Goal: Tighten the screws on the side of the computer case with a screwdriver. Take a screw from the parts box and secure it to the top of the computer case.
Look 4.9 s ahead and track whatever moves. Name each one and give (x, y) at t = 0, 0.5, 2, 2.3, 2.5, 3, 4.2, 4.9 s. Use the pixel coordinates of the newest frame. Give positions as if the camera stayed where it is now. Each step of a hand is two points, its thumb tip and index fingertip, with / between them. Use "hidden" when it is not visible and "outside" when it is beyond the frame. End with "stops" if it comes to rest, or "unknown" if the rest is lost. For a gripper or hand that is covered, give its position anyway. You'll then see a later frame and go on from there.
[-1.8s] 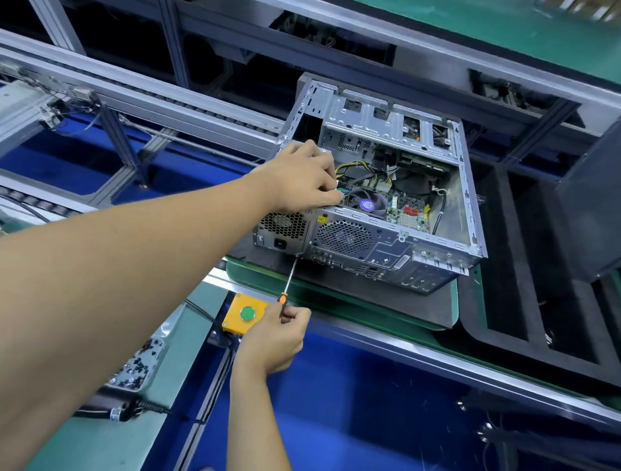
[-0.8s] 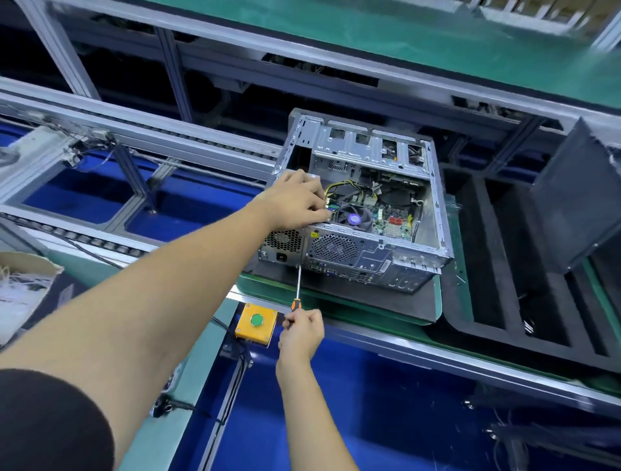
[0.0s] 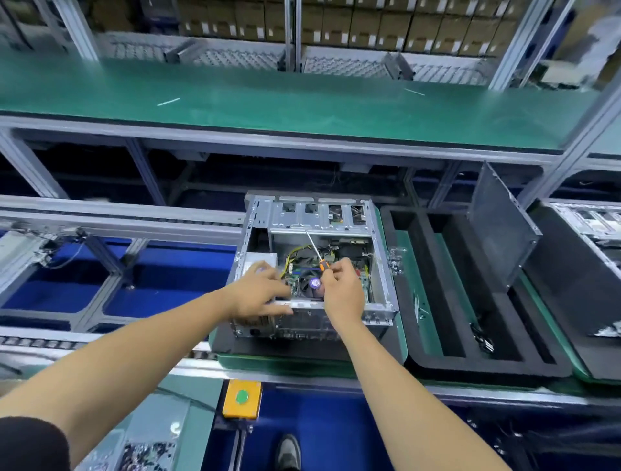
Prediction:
orange and black screwdriver: (322, 263) (325, 245) (413, 239) (410, 240) (409, 241) stops
right hand: (329, 272)/(328, 277) (330, 249)/(330, 255) (406, 246)/(418, 246) (405, 247)/(414, 247) stops

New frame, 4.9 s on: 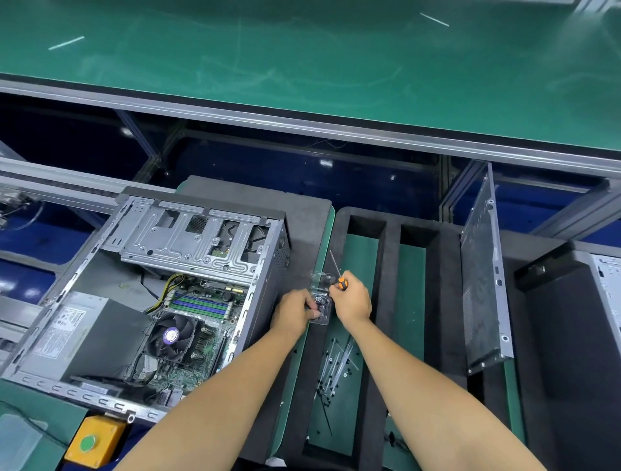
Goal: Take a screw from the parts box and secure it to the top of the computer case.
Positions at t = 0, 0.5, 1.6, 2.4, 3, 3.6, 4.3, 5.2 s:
orange and black screwdriver: (342, 281) (340, 283) (340, 284) (339, 286) (337, 290) (336, 297) (335, 293) (339, 290)
left hand: (317, 315)/(313, 311) (305, 295)/(298, 297) (317, 301)/(318, 298) (318, 297)/(315, 299) (309, 297)/(309, 301) (309, 296)/(312, 304) (312, 304)/(319, 307) (310, 297)/(314, 305)
right hand: (336, 289)/(342, 292) (337, 290)/(343, 293) (336, 292)/(342, 295) (334, 293)/(341, 296) (333, 299)/(338, 300) (324, 307)/(336, 309) (320, 302)/(335, 304) (325, 307)/(337, 307)

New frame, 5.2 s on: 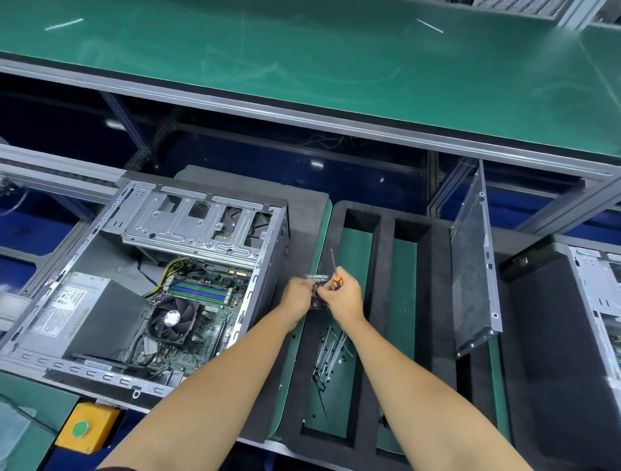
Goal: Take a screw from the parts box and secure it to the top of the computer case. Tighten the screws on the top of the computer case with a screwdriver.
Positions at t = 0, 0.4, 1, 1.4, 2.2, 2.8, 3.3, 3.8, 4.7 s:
orange and black screwdriver: (337, 278) (337, 274) (291, 220) (222, 207) (213, 205) stops
small metal screw: hidden (308, 300) (278, 244) (207, 222) (198, 206) (210, 223) (198, 217) (196, 214) (181, 213)
left hand: (308, 285)/(312, 291) (301, 283)/(307, 285) (281, 243)/(285, 241) (213, 226)/(210, 227) (175, 208)/(194, 208) (187, 232)/(208, 221) (186, 239)/(201, 214) (185, 238)/(199, 212) (175, 211)/(186, 210)
right hand: (324, 293)/(335, 293) (324, 287)/(336, 289) (284, 231)/(286, 230) (222, 220)/(222, 220) (210, 217)/(217, 219) (211, 215)/(210, 215) (209, 213)/(211, 214) (207, 213)/(212, 216) (212, 215)/(213, 217)

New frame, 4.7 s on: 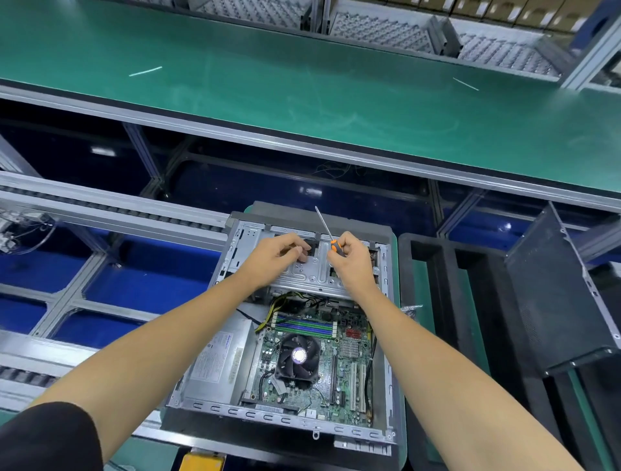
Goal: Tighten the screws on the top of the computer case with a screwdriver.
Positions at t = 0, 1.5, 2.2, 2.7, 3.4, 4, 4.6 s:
orange and black screwdriver: (334, 243) (351, 245) (352, 246) (351, 247) (348, 250) (340, 262) (336, 268)
left hand: (300, 250)/(308, 249) (337, 309)/(321, 305) (337, 304)/(328, 306) (339, 306)/(329, 307) (339, 302)/(327, 301) (338, 304)/(328, 304) (334, 293)/(336, 296)
right hand: (330, 252)/(337, 255) (347, 255)/(357, 255) (348, 255)/(357, 256) (349, 256)/(357, 254) (345, 259)/(351, 257) (343, 273)/(350, 269) (338, 281)/(344, 277)

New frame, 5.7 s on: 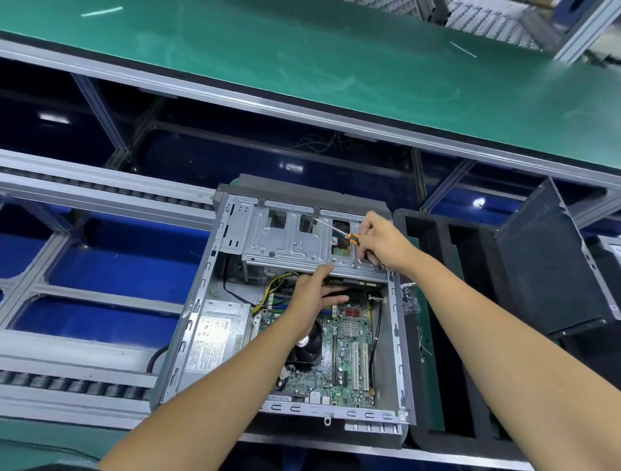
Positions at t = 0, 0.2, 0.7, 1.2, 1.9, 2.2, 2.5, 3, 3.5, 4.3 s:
orange and black screwdriver: (350, 237) (360, 234) (375, 223) (373, 237) stops
left hand: (335, 263)/(329, 269) (335, 257)/(320, 266) (331, 258)/(318, 267) (331, 257)/(320, 272) (332, 259)/(325, 275) (333, 260)/(326, 273) (334, 259)/(323, 276) stops
right hand: (364, 243)/(364, 237) (371, 236)/(370, 237) (388, 223)/(385, 223) (389, 219)/(386, 225) stops

